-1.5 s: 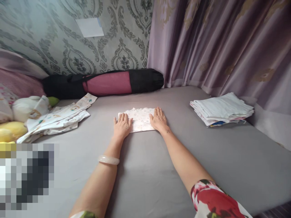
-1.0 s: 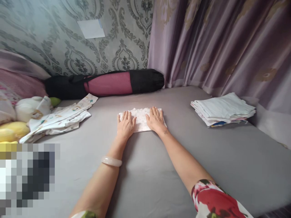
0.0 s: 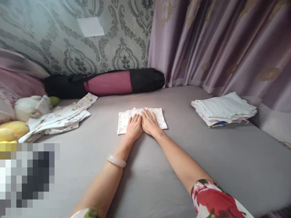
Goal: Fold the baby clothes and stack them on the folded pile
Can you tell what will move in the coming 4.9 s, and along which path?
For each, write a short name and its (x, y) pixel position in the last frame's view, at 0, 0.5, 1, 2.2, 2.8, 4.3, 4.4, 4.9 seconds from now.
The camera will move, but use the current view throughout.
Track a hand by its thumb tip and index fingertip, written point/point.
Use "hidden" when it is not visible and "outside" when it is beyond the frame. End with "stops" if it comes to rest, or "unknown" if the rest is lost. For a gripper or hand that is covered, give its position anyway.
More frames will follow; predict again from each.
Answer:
left hand: (140, 122)/(141, 116) (130, 122)/(134, 114) (115, 122)/(117, 116) (113, 123)/(116, 118) (107, 122)/(105, 119) (128, 121)/(131, 118) (129, 121)/(133, 118) (131, 122)/(135, 120)
right hand: (142, 119)/(142, 112) (141, 119)/(142, 113) (133, 119)/(136, 112) (121, 119)/(125, 112) (117, 120)/(120, 113) (133, 117)/(132, 112) (134, 117)/(134, 111) (136, 118)/(136, 112)

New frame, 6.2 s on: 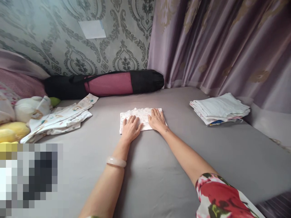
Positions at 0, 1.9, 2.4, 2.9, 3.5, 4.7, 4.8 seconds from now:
white baby garment with pink print: (143, 120) (143, 121) (143, 120) (143, 118) (144, 107) (146, 129) (145, 129)
left hand: (142, 124)/(140, 119) (129, 116)/(128, 113) (129, 115)/(128, 113) (127, 113)/(126, 114) (124, 101)/(122, 101) (125, 140)/(128, 141) (130, 136)/(130, 137)
right hand: (149, 115)/(152, 109) (155, 111)/(155, 107) (158, 112)/(155, 108) (160, 109)/(158, 107) (165, 100)/(163, 98) (169, 134)/(166, 136) (163, 130)/(162, 133)

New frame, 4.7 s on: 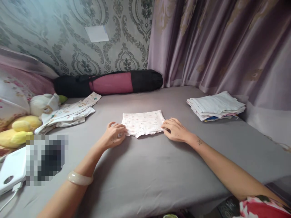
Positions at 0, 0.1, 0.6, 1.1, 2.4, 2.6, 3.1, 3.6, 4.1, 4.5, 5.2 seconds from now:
left hand: (124, 133)/(127, 133) (128, 129)/(129, 131) (142, 120)/(143, 116) (140, 119)/(138, 115) (132, 122)/(130, 116) (142, 128)/(140, 120) (146, 133)/(141, 122) (143, 133)/(140, 123) (135, 126)/(135, 122) (123, 123)/(125, 124) (122, 124)/(124, 121)
right hand: (164, 128)/(162, 130) (159, 124)/(158, 127) (145, 121)/(144, 115) (147, 119)/(149, 113) (154, 118)/(155, 112) (146, 122)/(146, 115) (155, 117)/(158, 112) (142, 119)/(144, 113) (141, 121)/(143, 115) (134, 121)/(137, 115) (129, 122)/(131, 115)

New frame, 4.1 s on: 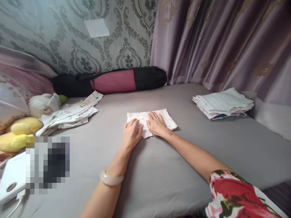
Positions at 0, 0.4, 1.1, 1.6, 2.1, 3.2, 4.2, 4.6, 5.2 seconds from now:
left hand: (141, 126)/(140, 122) (128, 123)/(130, 124) (128, 125)/(129, 121) (123, 127)/(126, 121) (119, 124)/(122, 120) (134, 126)/(136, 120) (143, 128)/(139, 121) (147, 132)/(139, 121) (147, 133)/(139, 121)
right hand: (147, 120)/(149, 114) (140, 121)/(142, 114) (134, 122)/(136, 115) (132, 122)/(134, 115) (128, 122)/(129, 115) (137, 120)/(137, 114) unknown

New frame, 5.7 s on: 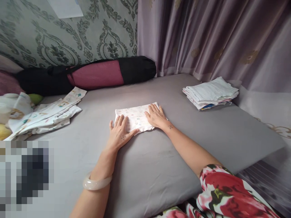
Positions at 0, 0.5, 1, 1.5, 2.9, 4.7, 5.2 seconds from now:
white baby garment with pink print: (139, 118) (139, 118) (139, 118) (139, 118) (140, 119) (226, 82) (226, 82)
left hand: (137, 129)/(128, 117) (137, 129)/(128, 118) (136, 128)/(128, 118) (141, 130)/(135, 118) (118, 118)/(116, 121) (203, 83)/(201, 85) (203, 87)/(203, 88)
right hand: (146, 112)/(149, 106) (149, 110)/(152, 104) (150, 110)/(153, 104) (138, 119)/(139, 110) (157, 108)/(158, 110) (229, 72)/(232, 71) (233, 76)/(233, 75)

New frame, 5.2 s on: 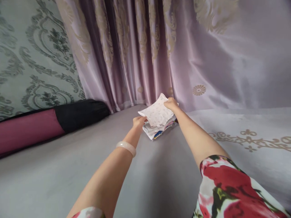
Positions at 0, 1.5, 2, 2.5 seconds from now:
white baby garment with pink print: (157, 112) (137, 126) stops
left hand: (147, 117)/(146, 119) (67, 170)/(63, 175) outside outside
right hand: (165, 105)/(165, 103) (149, 117)/(153, 113) unknown

